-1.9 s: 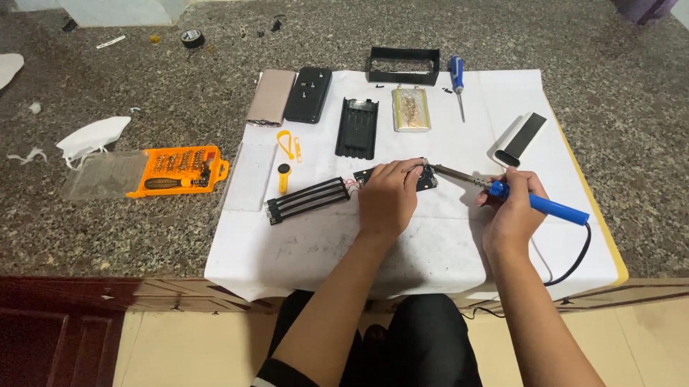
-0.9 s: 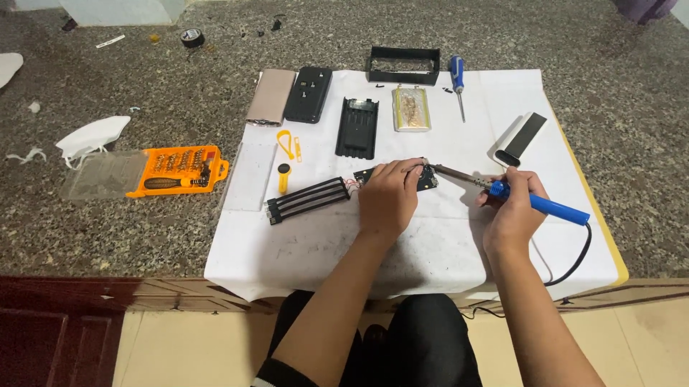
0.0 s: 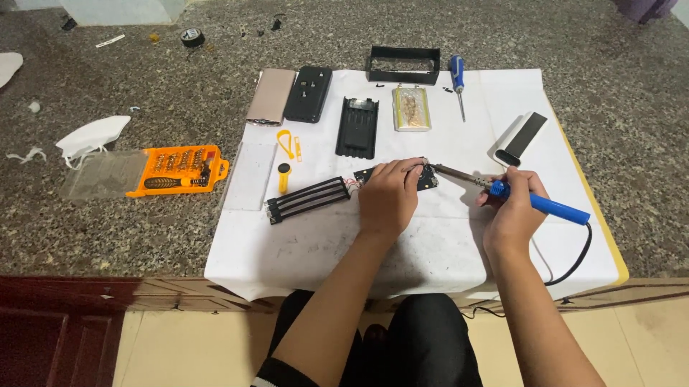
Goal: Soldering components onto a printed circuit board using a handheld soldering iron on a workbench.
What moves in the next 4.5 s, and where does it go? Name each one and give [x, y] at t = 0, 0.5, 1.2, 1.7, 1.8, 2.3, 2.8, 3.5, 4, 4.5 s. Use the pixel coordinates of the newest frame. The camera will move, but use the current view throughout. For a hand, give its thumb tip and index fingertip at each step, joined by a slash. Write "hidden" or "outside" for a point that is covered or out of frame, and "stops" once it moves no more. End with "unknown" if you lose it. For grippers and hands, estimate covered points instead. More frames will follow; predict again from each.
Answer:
left hand: [422, 166]/[419, 162] [421, 168]/[419, 163] [420, 166]/[417, 162] [419, 164]/[417, 162] [419, 165]/[417, 162] [420, 163]/[417, 162] [418, 164]/[417, 161] [417, 165]/[418, 161] [415, 166]/[415, 161] [397, 157]/[403, 155]

